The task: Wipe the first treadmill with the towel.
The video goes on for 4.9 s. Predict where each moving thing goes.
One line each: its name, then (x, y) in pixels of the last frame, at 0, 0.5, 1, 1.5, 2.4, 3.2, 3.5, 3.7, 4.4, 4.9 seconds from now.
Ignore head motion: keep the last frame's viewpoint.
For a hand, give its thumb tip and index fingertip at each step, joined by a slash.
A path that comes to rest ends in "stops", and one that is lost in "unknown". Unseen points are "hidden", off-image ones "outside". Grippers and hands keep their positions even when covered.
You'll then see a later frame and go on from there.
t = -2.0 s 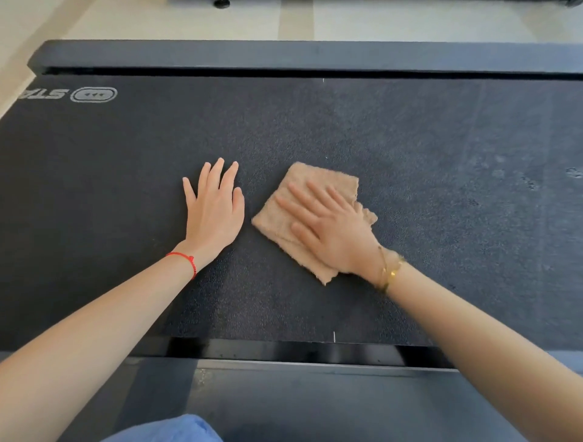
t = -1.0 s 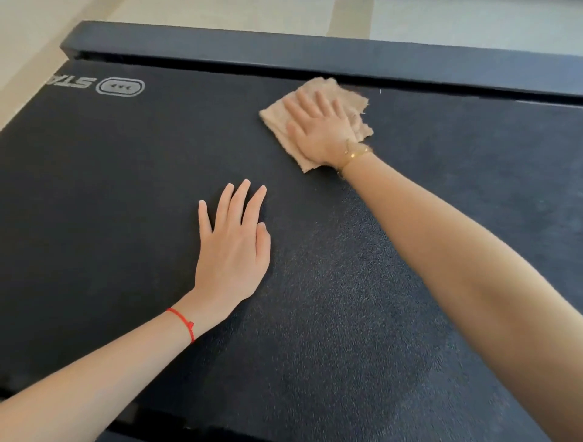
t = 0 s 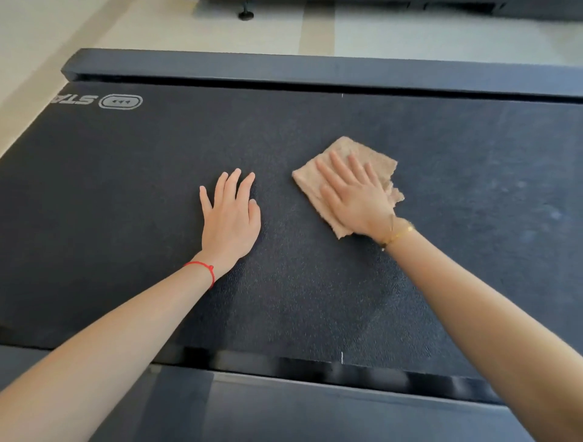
beige towel: (348, 185) (369, 230) (402, 249) (403, 263) (421, 149) (396, 120) (429, 142) (417, 207) (434, 297) (420, 309)
left hand: (249, 200)/(247, 174) (268, 215)/(271, 188) (308, 205)/(308, 176) (328, 194)/(323, 167) (332, 189)/(323, 164) (332, 184)/(324, 157) (333, 185)/(324, 159) (332, 184)/(324, 159) (337, 229)/(332, 199) (337, 230)/(332, 200)
right hand: (326, 186)/(321, 162) (348, 230)/(344, 200) (383, 248)/(378, 216) (389, 268)/(374, 235) (402, 144)/(400, 125) (382, 115)/(377, 99) (411, 140)/(405, 122) (402, 215)/(384, 188) (419, 312)/(394, 276) (406, 323)/(381, 287)

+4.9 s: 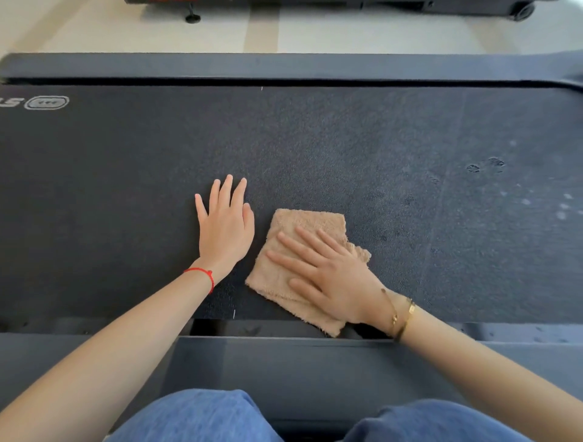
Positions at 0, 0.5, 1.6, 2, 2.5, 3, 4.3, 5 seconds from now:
beige towel: (307, 266) (329, 261) (363, 215) (398, 228) (386, 239) (367, 130) (407, 127) (433, 194)
left hand: (243, 205)/(240, 179) (244, 205)/(240, 179) (261, 206)/(261, 181) (306, 199)/(307, 172) (326, 179)/(325, 151) (322, 176)/(316, 151) (324, 175)/(317, 151) (329, 180)/(320, 156)
right hand: (293, 278)/(275, 250) (311, 272)/(298, 240) (341, 218)/(336, 192) (382, 226)/(377, 200) (371, 243)/(360, 214) (350, 129)/(346, 112) (389, 126)/(385, 109) (415, 197)/(407, 172)

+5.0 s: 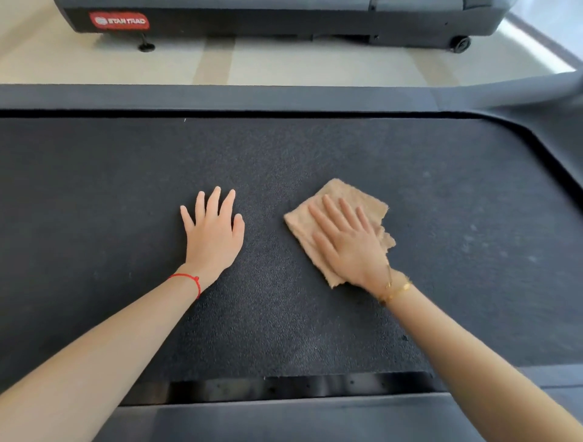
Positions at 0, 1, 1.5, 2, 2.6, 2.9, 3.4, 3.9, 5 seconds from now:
beige towel: (339, 229) (372, 261) (390, 301) (379, 264) (374, 184) (398, 186) (334, 143) (395, 160) (487, 246)
left hand: (236, 215)/(228, 190) (256, 229)/(250, 201) (289, 229)/(286, 201) (316, 212)/(312, 185) (314, 206)/(306, 181) (315, 204)/(308, 180) (316, 205)/(306, 181) (317, 206)/(308, 182) (342, 228)/(336, 202)
right hand: (319, 233)/(314, 206) (349, 261)/(351, 231) (371, 308)/(364, 272) (362, 273)/(351, 242) (355, 189)/(347, 167) (381, 188)/(373, 167) (318, 146)/(311, 130) (377, 160)/(374, 142) (463, 241)/(464, 215)

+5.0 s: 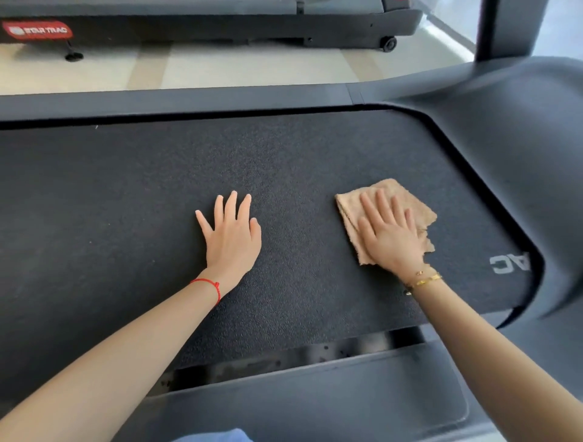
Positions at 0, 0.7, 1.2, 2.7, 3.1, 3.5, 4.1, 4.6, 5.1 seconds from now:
beige towel: (384, 221) (469, 266) (423, 264) (372, 131) (335, 134) (387, 148) (387, 177) (322, 133) (381, 130)
left hand: (251, 219)/(245, 194) (289, 224)/(286, 198) (321, 217)/(319, 192) (322, 190)/(310, 170) stops
right hand: (363, 219)/(365, 195) (442, 255)/(450, 233) (405, 263)/(403, 234) (356, 129)/(354, 116) (324, 135)/(315, 121) (370, 149)/(367, 133) (372, 178)/(366, 159) (306, 133)/(302, 119) (360, 128)/(361, 115)

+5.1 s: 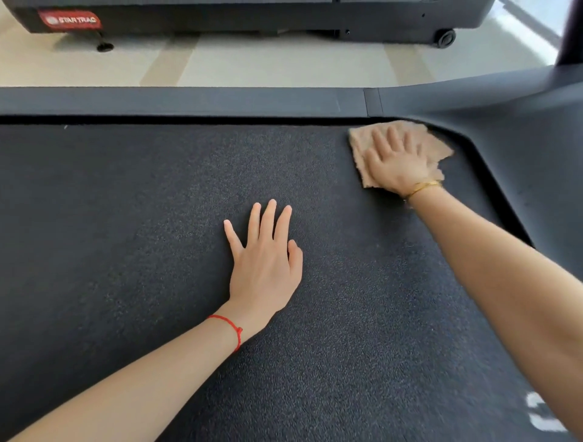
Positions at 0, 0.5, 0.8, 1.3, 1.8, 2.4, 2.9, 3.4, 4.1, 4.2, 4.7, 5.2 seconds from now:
beige towel: (399, 155) (447, 194) (398, 255) (429, 280) (472, 307) (495, 322) (446, 347) (337, 313) (315, 219) (335, 186) (278, 175) (327, 248)
left hand: (290, 241)/(285, 207) (291, 241)/(286, 207) (290, 242)/(285, 207) (289, 241)/(286, 208) (294, 256)/(290, 220) (299, 274)/(292, 235) (288, 273)/(286, 236) (238, 257)/(235, 223) (237, 256)/(231, 218) (237, 255)/(231, 217) (238, 255)/(231, 216) (237, 257)/(232, 221)
right hand: (369, 151)/(376, 132) (422, 190)/(429, 167) (373, 263)/(367, 225) (399, 284)/(402, 245) (436, 306)/(442, 265) (460, 311)/(469, 273) (421, 348)/(415, 300) (313, 324)/(303, 279) (299, 222)/(292, 193) (317, 187)/(315, 162) (259, 180)/(252, 157) (306, 259)/(295, 225)

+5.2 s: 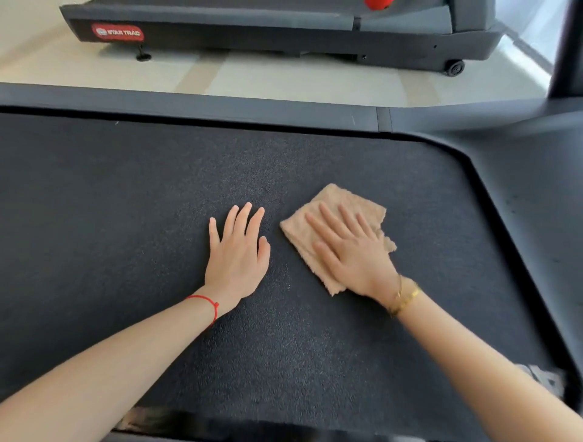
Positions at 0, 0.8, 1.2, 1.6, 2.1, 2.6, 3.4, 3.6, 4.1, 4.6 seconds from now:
beige towel: (337, 235) (258, 313) (201, 265) (199, 236) (89, 312) (118, 256) (112, 205) (141, 189) (88, 160) (161, 188)
left hand: (261, 238)/(258, 209) (149, 290)/(144, 255) (97, 287)/(94, 253) (45, 266)/(46, 235) (28, 262)/(30, 229) (20, 254)/(20, 223) (22, 251)/(19, 222) (18, 249)/(17, 221) (15, 248)/(18, 220) (23, 250)/(20, 223)
right hand: (319, 242)/(311, 215) (238, 329)/(223, 296) (174, 277)/(173, 246) (176, 240)/(178, 212) (68, 330)/(64, 291) (88, 268)/(96, 234) (85, 213)/(89, 190) (117, 194)/(122, 174) (58, 167)/(64, 150) (134, 194)/(142, 173)

